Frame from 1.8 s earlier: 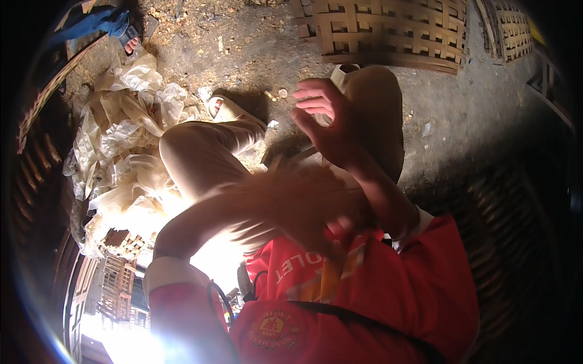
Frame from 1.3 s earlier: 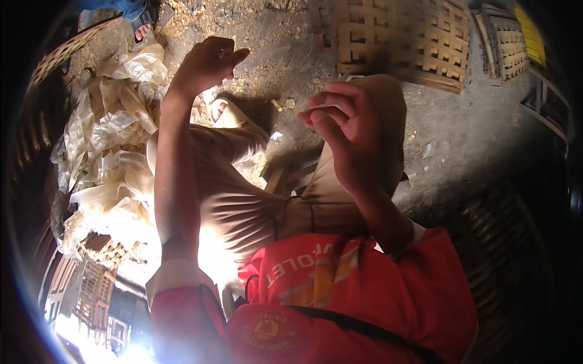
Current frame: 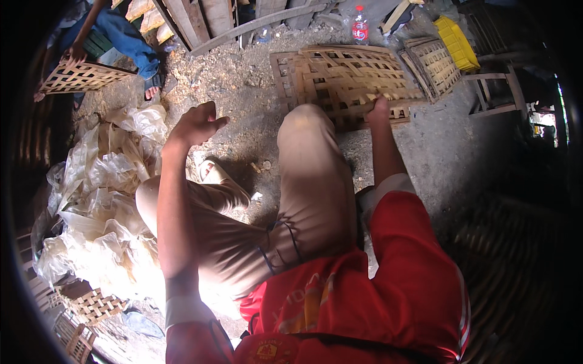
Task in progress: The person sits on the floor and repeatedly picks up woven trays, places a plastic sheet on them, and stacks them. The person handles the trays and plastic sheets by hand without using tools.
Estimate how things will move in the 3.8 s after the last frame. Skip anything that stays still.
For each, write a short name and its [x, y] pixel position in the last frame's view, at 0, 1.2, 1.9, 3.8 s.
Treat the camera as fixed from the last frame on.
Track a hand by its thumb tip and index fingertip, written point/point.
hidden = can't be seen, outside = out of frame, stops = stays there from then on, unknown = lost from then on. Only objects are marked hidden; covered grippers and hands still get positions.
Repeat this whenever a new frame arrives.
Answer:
woven bamboo tray: [355, 80] [420, 184] [423, 189] [408, 202]
left hand: [226, 120]/[210, 123] [222, 132]/[215, 127] [225, 134]/[219, 130] [224, 140]/[220, 135]
right hand: [375, 93]/[375, 94] [418, 199]/[421, 202] [429, 202]/[433, 205] [421, 203]/[427, 206]

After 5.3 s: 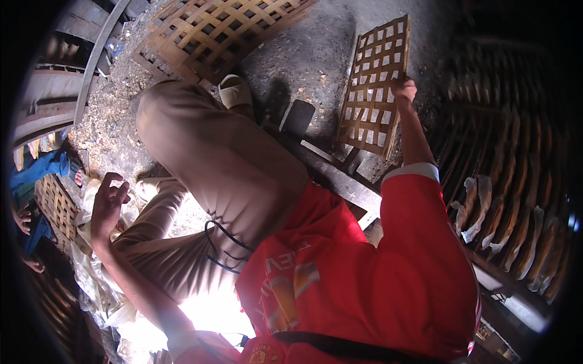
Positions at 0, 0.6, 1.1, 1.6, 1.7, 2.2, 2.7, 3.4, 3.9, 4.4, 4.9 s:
woven bamboo tray: [374, 88] [372, 86] [371, 84] [368, 90] [367, 91] [375, 90] [372, 87] [372, 85] [370, 88] [414, 60] [311, 11]
left hand: [125, 184]/[121, 180] [126, 185]/[122, 180] [126, 185]/[121, 181] [125, 180]/[120, 176] [123, 181]/[118, 176] [123, 187]/[118, 182] [123, 186]/[119, 182] [124, 189]/[120, 184] [123, 192]/[119, 186] [119, 190]/[115, 183] [113, 194]/[109, 187]
right hand: [390, 78]/[402, 80] [390, 74]/[402, 75] [387, 77]/[400, 80] [386, 78]/[402, 81] [382, 76]/[396, 80] [396, 78]/[404, 86] [389, 79]/[403, 84] [393, 76]/[410, 83] [389, 73]/[401, 78] [439, 70]/[445, 77] [399, 46]/[414, 46]

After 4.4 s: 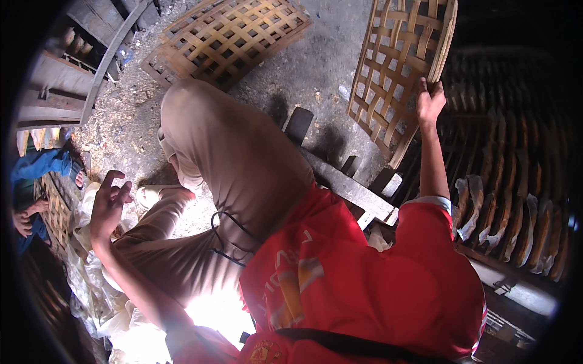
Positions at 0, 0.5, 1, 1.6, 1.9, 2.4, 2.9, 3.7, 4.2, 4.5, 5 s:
woven bamboo tray: [399, 71] [312, 29] [146, 68] [92, 182] [86, 188] [87, 192] [86, 189] [83, 197] [79, 203] [76, 197] [81, 199]
left hand: [127, 183]/[123, 177] [119, 187]/[116, 181] [57, 199]/[73, 181] [71, 238]/[56, 225] [68, 240]/[59, 229] [68, 241]/[64, 229] [67, 241]/[62, 233] [64, 249]/[59, 241] [62, 259]/[56, 249] [63, 270]/[53, 256] [70, 282]/[58, 264]
right hand: [421, 78]/[428, 84] [383, 55]/[395, 54] [211, 39]/[206, 29] [133, 129]/[120, 141] [124, 126]/[108, 135] [116, 127]/[103, 137] [119, 129]/[106, 136] [115, 132]/[103, 139] [115, 140]/[95, 148] [106, 151]/[91, 163] [122, 160]/[101, 164]

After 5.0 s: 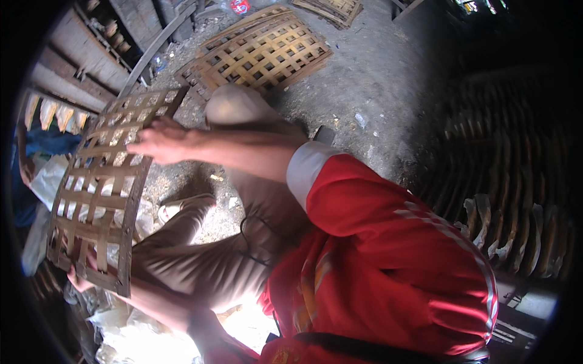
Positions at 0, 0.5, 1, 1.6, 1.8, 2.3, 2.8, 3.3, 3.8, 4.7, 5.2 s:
woven bamboo tray: [105, 182] [111, 183] [110, 189] [93, 199] [97, 193] [98, 198] [100, 189] [116, 173] [128, 156] [146, 153] [131, 158]
left hand: [73, 262]/[62, 242] [79, 239]/[55, 223] [75, 229]/[49, 211] [71, 215]/[47, 198] [70, 208]/[48, 191] [62, 188]/[44, 181] [82, 163]/[61, 154] [111, 150]/[95, 129] [127, 145]/[116, 111] [150, 170]/[151, 128] [132, 158]/[139, 131]
right hand: [156, 153]/[134, 152] [157, 165]/[138, 152] [143, 113]/[143, 89] [153, 78]/[165, 57] [161, 69]/[175, 50] [154, 76]/[169, 55] [154, 72]/[169, 54] [163, 52]/[178, 42] [168, 50]/[182, 41] [173, 47]/[186, 37] [176, 45]/[187, 34]

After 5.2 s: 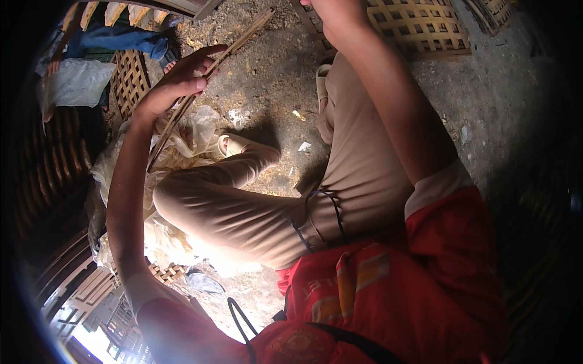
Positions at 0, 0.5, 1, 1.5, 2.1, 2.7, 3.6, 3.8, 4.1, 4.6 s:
woven bamboo tray: [202, 80] [231, 68] [242, 70] [158, 62] [204, 20] [196, 20] [162, 37] [175, 22] [237, 61] [257, 61]
left hand: [202, 85]/[224, 48] [253, 120]/[255, 72] [264, 115]/[268, 72] [82, 86]/[139, 35] [152, 6]/[157, 2] [134, 24]/[136, 14] [105, 27]/[109, 11] [142, 32]/[142, 21] [225, 111]/[230, 97] [274, 117]/[275, 108]

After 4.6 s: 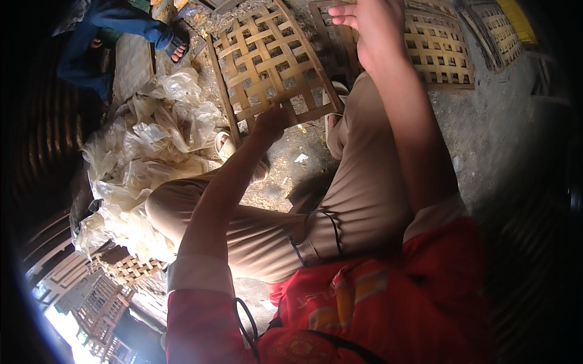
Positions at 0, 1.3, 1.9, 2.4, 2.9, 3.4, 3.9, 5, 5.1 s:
translucent plastic sheet: hidden [165, 133] [81, 179] [82, 140] [75, 107] [172, 45] [158, 39] [150, 95] [152, 95]
left hand: [278, 125]/[280, 116] [174, 155]/[175, 150] [79, 203]/[79, 205] [79, 168]/[77, 163] [75, 132]/[75, 124] [146, 58]/[146, 61] [125, 68]/[129, 59] [106, 114]/[104, 108] [105, 116]/[103, 110]
right hand: outside outside outside outside outside [223, 113]/[234, 56] [233, 54]/[237, 50] [191, 85]/[190, 77] [193, 84]/[192, 76]

